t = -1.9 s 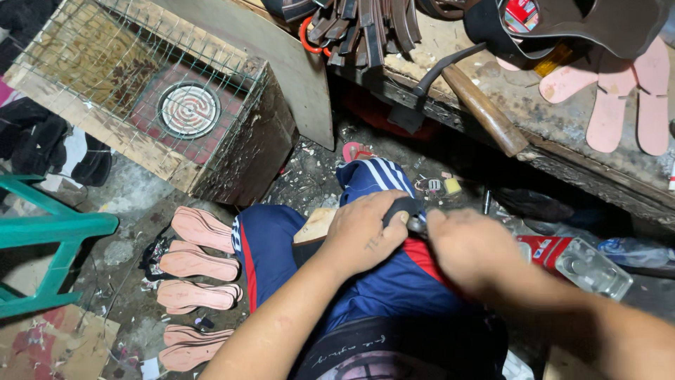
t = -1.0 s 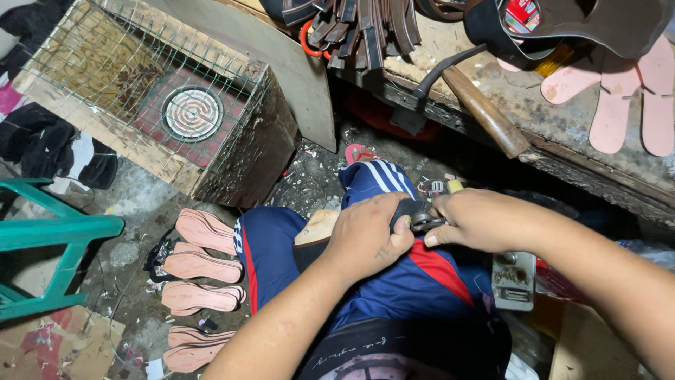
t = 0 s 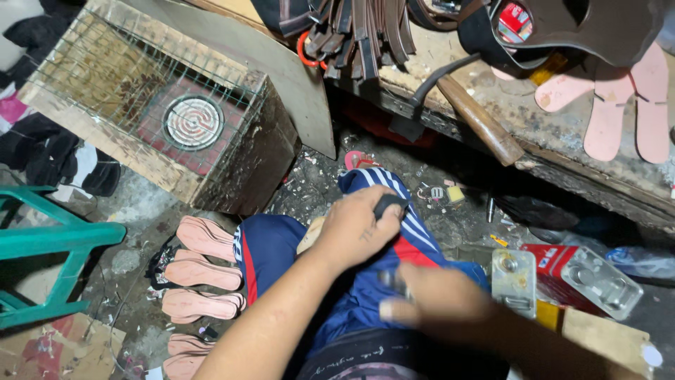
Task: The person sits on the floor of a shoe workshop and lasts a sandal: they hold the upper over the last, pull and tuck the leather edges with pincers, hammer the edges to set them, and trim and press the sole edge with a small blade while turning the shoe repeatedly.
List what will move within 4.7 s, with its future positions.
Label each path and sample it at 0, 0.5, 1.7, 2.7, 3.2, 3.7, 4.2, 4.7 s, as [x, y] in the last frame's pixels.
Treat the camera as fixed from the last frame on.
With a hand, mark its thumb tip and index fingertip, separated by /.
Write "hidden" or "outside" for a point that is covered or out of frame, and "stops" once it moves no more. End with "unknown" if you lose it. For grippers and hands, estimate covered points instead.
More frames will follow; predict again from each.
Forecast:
black shoe on a last with pink insole: [353, 224] [355, 223] [356, 249] [340, 252] [338, 247] [245, 225] [218, 250] [250, 298]
metal pincers with grey handles: [406, 287] [423, 304] [423, 304] [423, 304] [423, 304] [423, 304] [403, 279] [345, 315]
cobbler's hammer with wooden handle: [466, 108] [463, 102] [407, 194] [341, 208] [400, 162] [461, 119] [468, 131] [468, 131]
left hand: [397, 212]/[394, 202] [397, 223]/[398, 213] [367, 186]/[373, 192] [293, 169]/[346, 168] [327, 188]/[343, 170] [238, 206]/[216, 170] [236, 249]/[224, 217] [295, 325]/[282, 279]
right hand: [388, 311]/[394, 282] [470, 145]/[493, 110] [411, 221]/[419, 207] [377, 235]/[400, 216] [430, 195]/[448, 171] [475, 163]/[494, 126] [401, 293]/[389, 275] [347, 332]/[336, 342]

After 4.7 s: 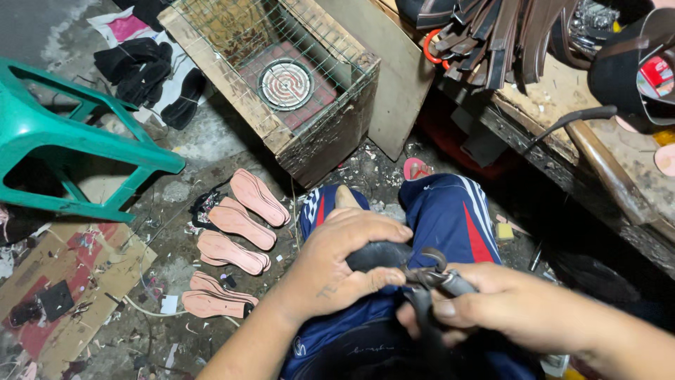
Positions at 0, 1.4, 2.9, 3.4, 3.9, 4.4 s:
black shoe on a last with pink insole: [364, 245] [330, 229] [346, 198] [344, 210] [364, 204] [344, 191]
metal pincers with grey handles: [435, 293] [392, 264] [381, 216] [374, 246] [401, 228] [378, 214]
left hand: [401, 282]/[399, 237] [343, 227]/[337, 204] [362, 210]/[353, 165] [341, 213]/[353, 187] [363, 219]/[359, 180] [342, 197]/[339, 168]
right hand: [439, 308]/[414, 315] [393, 258]/[353, 255] [369, 220]/[377, 194] [353, 273]/[367, 234] [399, 246]/[392, 203] [363, 212]/[371, 192]

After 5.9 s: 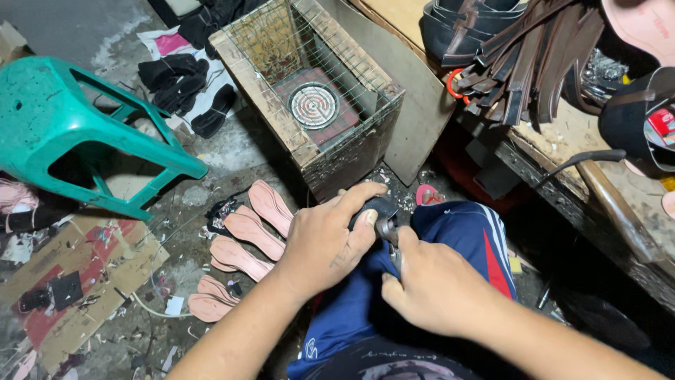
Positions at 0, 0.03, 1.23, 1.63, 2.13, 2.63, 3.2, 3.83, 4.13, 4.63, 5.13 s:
black shoe on a last with pink insole: [373, 211] [374, 212] [371, 216] [360, 215] [365, 213] [355, 220] [359, 221] [359, 212] [348, 222] [363, 232] [346, 223]
metal pincers with grey handles: [393, 248] [393, 251] [394, 261] [389, 266] [390, 243] [373, 275] [389, 261] [380, 249] [374, 259] [403, 274] [376, 282]
left hand: [371, 216]/[378, 189] [371, 219]/[379, 191] [367, 216]/[377, 194] [364, 217]/[366, 196] [369, 215]/[366, 195] [355, 217]/[356, 206] [358, 228]/[354, 208] [359, 215]/[357, 199] [351, 224]/[353, 209] [364, 241]/[356, 223] [344, 226]/[343, 210]
right hand: [390, 276]/[401, 243] [393, 285]/[402, 249] [386, 292]/[390, 264] [390, 291]/[363, 274] [374, 243]/[378, 227] [364, 300]/[349, 281] [389, 279]/[363, 259] [371, 259]/[378, 234] [374, 289]/[376, 252] [392, 287]/[373, 268] [371, 289]/[353, 281]

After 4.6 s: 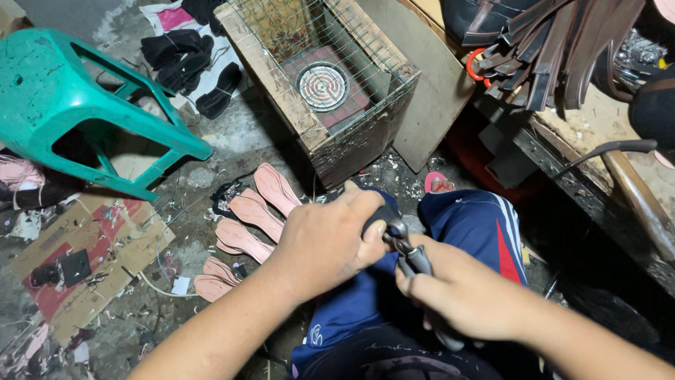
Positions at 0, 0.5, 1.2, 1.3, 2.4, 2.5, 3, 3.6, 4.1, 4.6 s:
black shoe on a last with pink insole: [378, 222] [360, 213] [362, 209] [362, 212] [391, 214] [397, 220] [410, 223] [405, 222] [401, 222] [398, 221]
metal pincers with grey handles: [418, 266] [387, 272] [385, 242] [382, 249] [407, 246] [401, 245] [413, 251] [401, 249] [392, 278] [390, 248]
left hand: [378, 232]/[370, 212] [359, 215]/[357, 198] [369, 215]/[362, 198] [359, 215]/[353, 202] [380, 215]/[379, 194] [382, 222]/[381, 203] [385, 229]/[391, 211] [384, 234]/[382, 215] [380, 228]/[376, 214] [381, 230]/[367, 213]
right hand: [406, 280]/[386, 258] [383, 281]/[364, 271] [373, 249]/[379, 227] [376, 268]/[372, 256] [396, 259]/[403, 238] [398, 273]/[408, 245] [405, 266]/[409, 248] [399, 261]/[408, 250] [387, 264]/[370, 260] [387, 257]/[394, 246]

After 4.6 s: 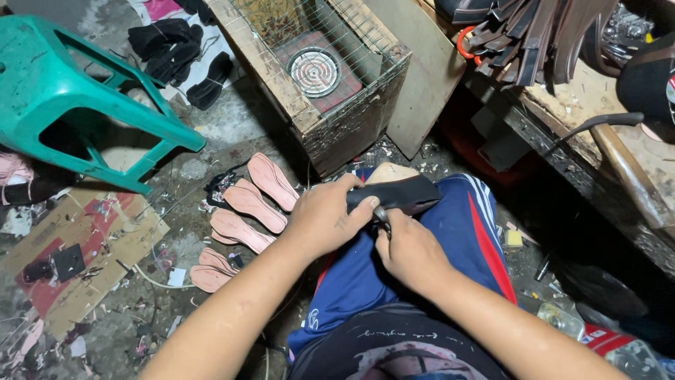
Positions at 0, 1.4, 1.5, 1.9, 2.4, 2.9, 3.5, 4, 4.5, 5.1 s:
black shoe on a last with pink insole: [390, 194] [395, 192] [396, 193] [407, 214] [403, 203] [393, 202] [401, 201] [352, 213] [404, 195] [346, 180]
metal pincers with grey handles: [383, 221] [483, 293] stops
cobbler's hammer with wooden handle: [625, 150] [625, 150] [625, 150] [591, 166] [488, 203] [396, 192] [381, 209] [476, 186] [558, 175] [619, 149]
left hand: [374, 203]/[360, 188] [383, 204]/[354, 201] [382, 207]/[356, 199] [373, 202]/[364, 200] [366, 203]/[362, 187] [360, 210]/[354, 185] [360, 209]/[340, 181] [360, 205]/[361, 175] [422, 210]/[422, 180] [342, 146]/[339, 124]
right hand: [381, 233]/[388, 222] [523, 244]/[536, 222] [585, 206]/[617, 182] [570, 211]/[592, 199] [424, 227]/[434, 228] [409, 233]/[418, 212] [408, 240]/[430, 230] [481, 210]/[484, 158] [527, 209]/[526, 169] [610, 155]/[625, 130]

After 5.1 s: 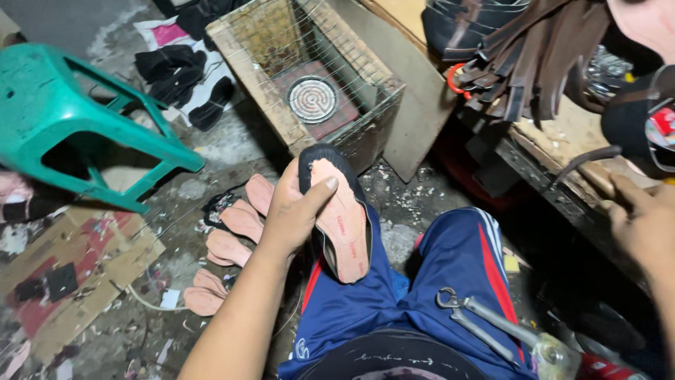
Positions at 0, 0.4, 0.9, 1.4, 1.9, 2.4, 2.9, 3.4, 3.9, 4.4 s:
black shoe on a last with pink insole: [337, 214] [349, 210] [325, 203] [376, 256] [367, 266] [400, 273] [368, 267] [371, 269] [366, 258] [381, 251]
cobbler's hammer with wooden handle: [603, 185] [616, 191] stops
nested black and brown leather uppers: [643, 121] [643, 121] [643, 121] [643, 121] [643, 121] [643, 121] [643, 121] outside outside outside
left hand: [334, 181]/[331, 159] [356, 204]/[343, 171] [303, 192]/[286, 170] [369, 277]/[370, 223] [380, 262]/[358, 196] [412, 282]/[400, 205] [367, 247]/[358, 190] [370, 253]/[361, 196] [362, 244]/[356, 190] [379, 236]/[374, 185]
right hand: [596, 190]/[608, 168] [421, 241]/[420, 222] [395, 231]/[388, 216] [397, 228]/[397, 183] [393, 255]/[386, 216] [426, 240]/[426, 236] [606, 204]/[633, 190] outside [674, 132]/outside [617, 104]/outside

